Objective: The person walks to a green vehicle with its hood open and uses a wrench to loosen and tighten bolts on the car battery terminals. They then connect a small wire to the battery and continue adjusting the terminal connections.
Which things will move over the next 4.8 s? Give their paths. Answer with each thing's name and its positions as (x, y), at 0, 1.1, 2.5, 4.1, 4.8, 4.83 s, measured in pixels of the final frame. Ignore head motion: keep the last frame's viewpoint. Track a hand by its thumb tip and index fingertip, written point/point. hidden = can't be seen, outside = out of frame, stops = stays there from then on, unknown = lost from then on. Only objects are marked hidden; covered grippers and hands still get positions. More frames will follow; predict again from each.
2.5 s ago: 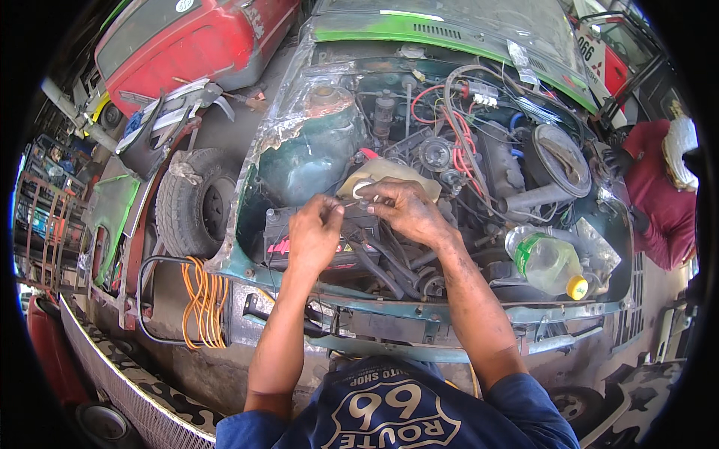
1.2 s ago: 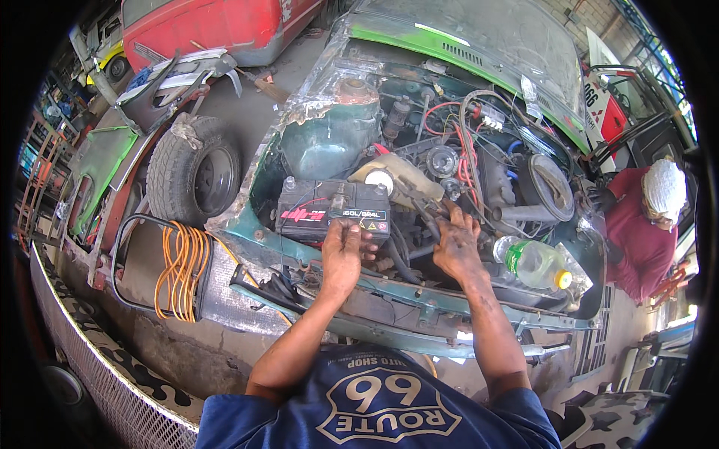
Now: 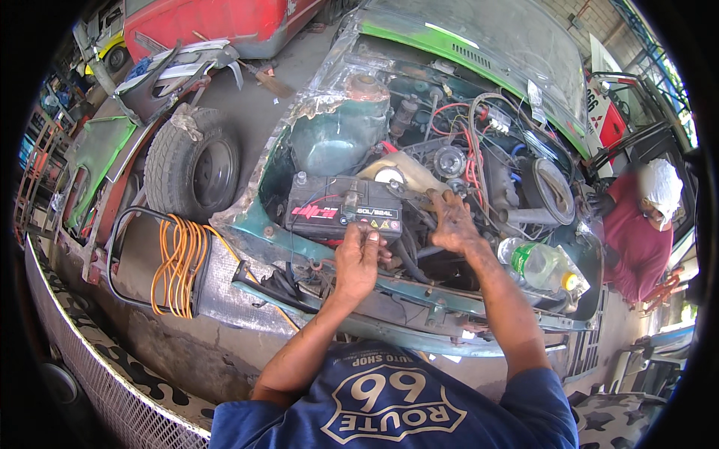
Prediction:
dark-handled pliers: (420, 207) (423, 205) (436, 300) (443, 305) stops
right hand: (437, 234)/(432, 194) (429, 238)/(432, 191) (432, 329)/(449, 285) (404, 186)/(400, 176) (390, 232)/(390, 219) (390, 231)/(389, 218)

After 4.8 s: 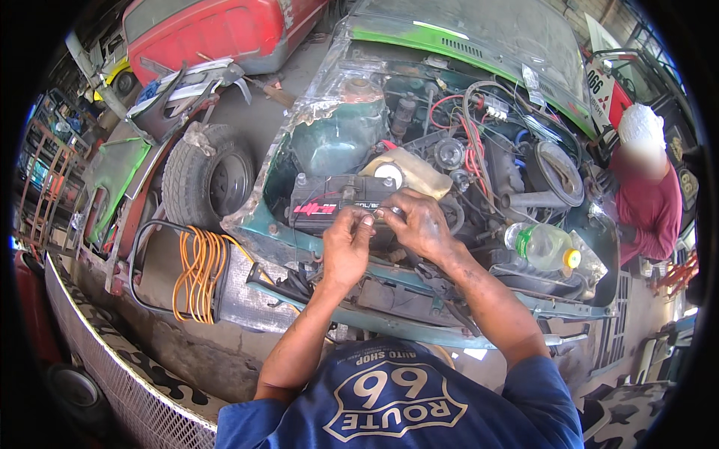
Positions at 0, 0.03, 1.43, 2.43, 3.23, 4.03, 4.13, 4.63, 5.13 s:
dark-handled pliers: (437, 285) (437, 285) (437, 285) (437, 285) (437, 285) (437, 285) (437, 285) (437, 285) (422, 201)
left hand: (367, 217)/(367, 217) (366, 216)/(365, 216) (373, 170)/(370, 168) (377, 167)/(374, 161) (380, 163)/(375, 156) (386, 165)/(382, 157) (384, 166)/(380, 160) (371, 170)/(367, 165) (378, 173)/(374, 166)
right hand: (387, 219)/(386, 207) (387, 218)/(385, 205) (390, 177)/(386, 167) (394, 177)/(386, 166) (386, 177)/(384, 165) (388, 180)/(384, 169) (389, 180)/(385, 169) (446, 307)/(459, 254) (426, 230)/(444, 192)

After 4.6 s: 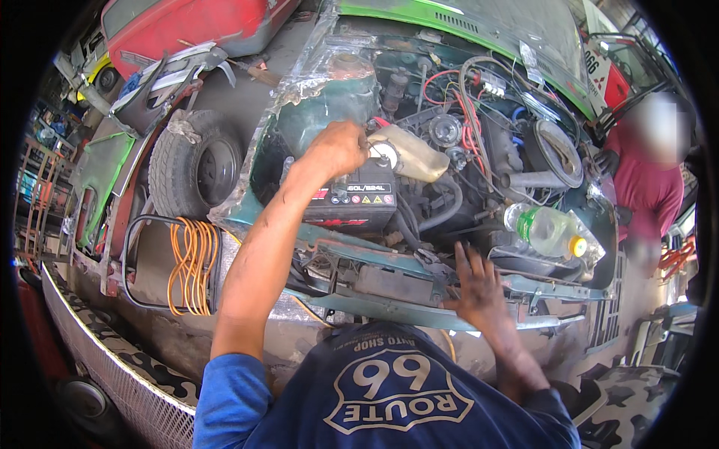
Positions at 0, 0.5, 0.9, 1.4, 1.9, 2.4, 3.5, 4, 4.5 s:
dark-handled pliers: (443, 275) (423, 186) (405, 156) (447, 257) (450, 279) (464, 278) (328, 152) stops
left hand: (365, 154)/(360, 148) (372, 157)/(367, 150) (366, 183)/(360, 172) (354, 275)/(357, 263) (289, 216)/(282, 206) (292, 174)/(287, 158) (298, 180)/(289, 149) (298, 178)/(293, 155) (300, 179)/(287, 150)
right hand: (446, 295)/(459, 240) (425, 216)/(443, 177) (403, 194)/(420, 159) (454, 284)/(462, 243) (454, 305)/(458, 261) (477, 303)/(475, 266) (372, 146)/(336, 139) (368, 154)/(346, 142) (364, 147)/(321, 131)

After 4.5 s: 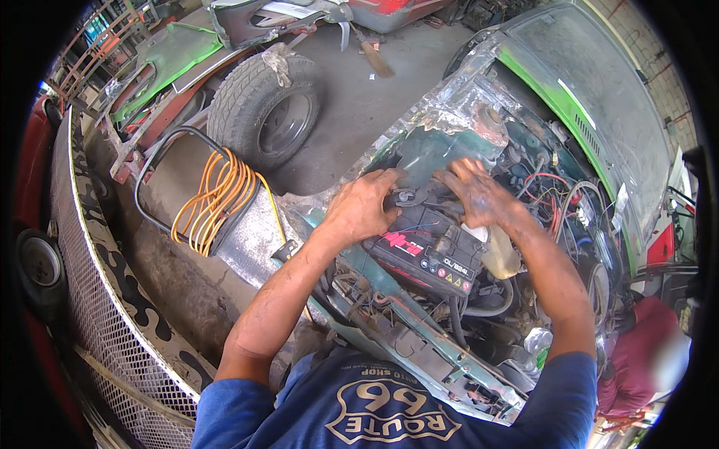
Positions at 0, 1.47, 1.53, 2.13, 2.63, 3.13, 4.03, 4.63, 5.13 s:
dark-handled pliers: (429, 201) (433, 211) (435, 209) (518, 218) (470, 364) (460, 373) hidden hidden hidden
thin blue wire: hidden hidden hidden hidden hidden hidden (335, 252) (363, 226) (424, 369)
left hand: (396, 213)/(399, 177) (398, 219)/(408, 171) (398, 218)/(407, 169) (401, 202)/(404, 186) (403, 197)/(391, 182) (335, 256)/(328, 254) (311, 262)/(319, 274) (311, 270)/(319, 263) (348, 230)/(342, 214)
right hand: (464, 213)/(436, 173) (467, 230)/(446, 184) (471, 233)/(454, 188) (538, 285)/(549, 219) (460, 401)/(474, 367) (441, 396)/(469, 373) (363, 298)/(363, 275) (353, 268)/(342, 269) (391, 333)/(382, 322)

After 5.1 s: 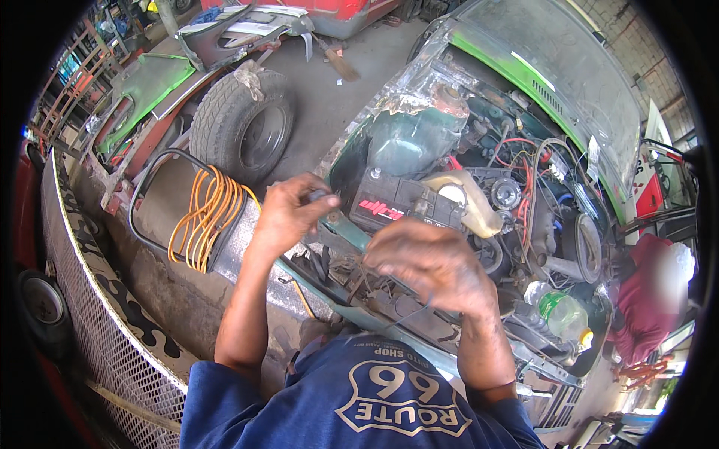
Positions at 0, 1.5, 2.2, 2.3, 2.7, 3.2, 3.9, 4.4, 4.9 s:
thin blue wire: (421, 305) (427, 177) (414, 173) (414, 173) (418, 172) (424, 167) (413, 163) stops
left hand: (333, 204)/(326, 193) (371, 178)/(377, 163) stops
right hand: (383, 276)/(373, 264) (398, 156)/(394, 155) (384, 155)/(379, 151) (384, 155)/(379, 151) (385, 155)/(381, 151) (388, 156)/(386, 153) (381, 156)/(381, 155) stops

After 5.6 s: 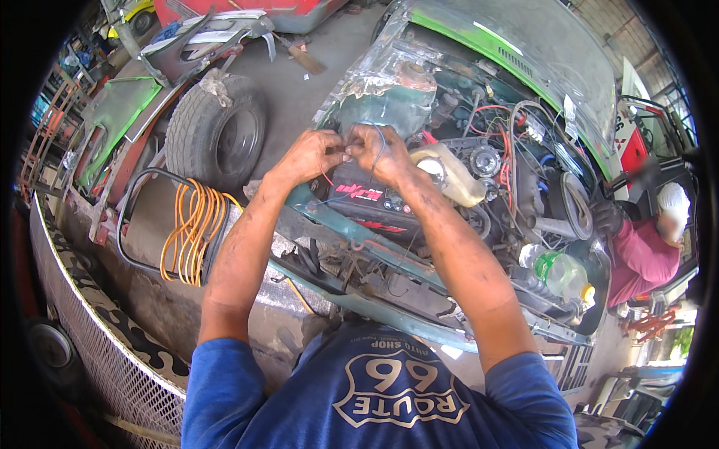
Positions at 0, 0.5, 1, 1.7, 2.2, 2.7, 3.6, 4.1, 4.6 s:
dark-handled pliers: hidden (472, 303) (472, 303) (472, 303) (472, 303) (480, 298) (371, 155) (364, 160) (361, 158)
thin blue wire: (380, 141) (346, 128) (332, 132) (316, 178) (317, 173) (310, 184) hidden hidden hidden
left hand: (346, 159)/(342, 152) (346, 159)/(348, 148) (340, 155)/(349, 143) (338, 161)/(344, 150) (335, 162)/(346, 146) (343, 164)/(348, 147) (344, 170)/(345, 152) stops
right hand: (352, 147)/(352, 142) (457, 224)/(457, 196) (368, 158)/(377, 143) (430, 310)/(449, 279) (451, 331)/(484, 285) (474, 311)/(495, 286) (371, 194)/(384, 148) (362, 199)/(377, 156) (366, 199)/(374, 157)

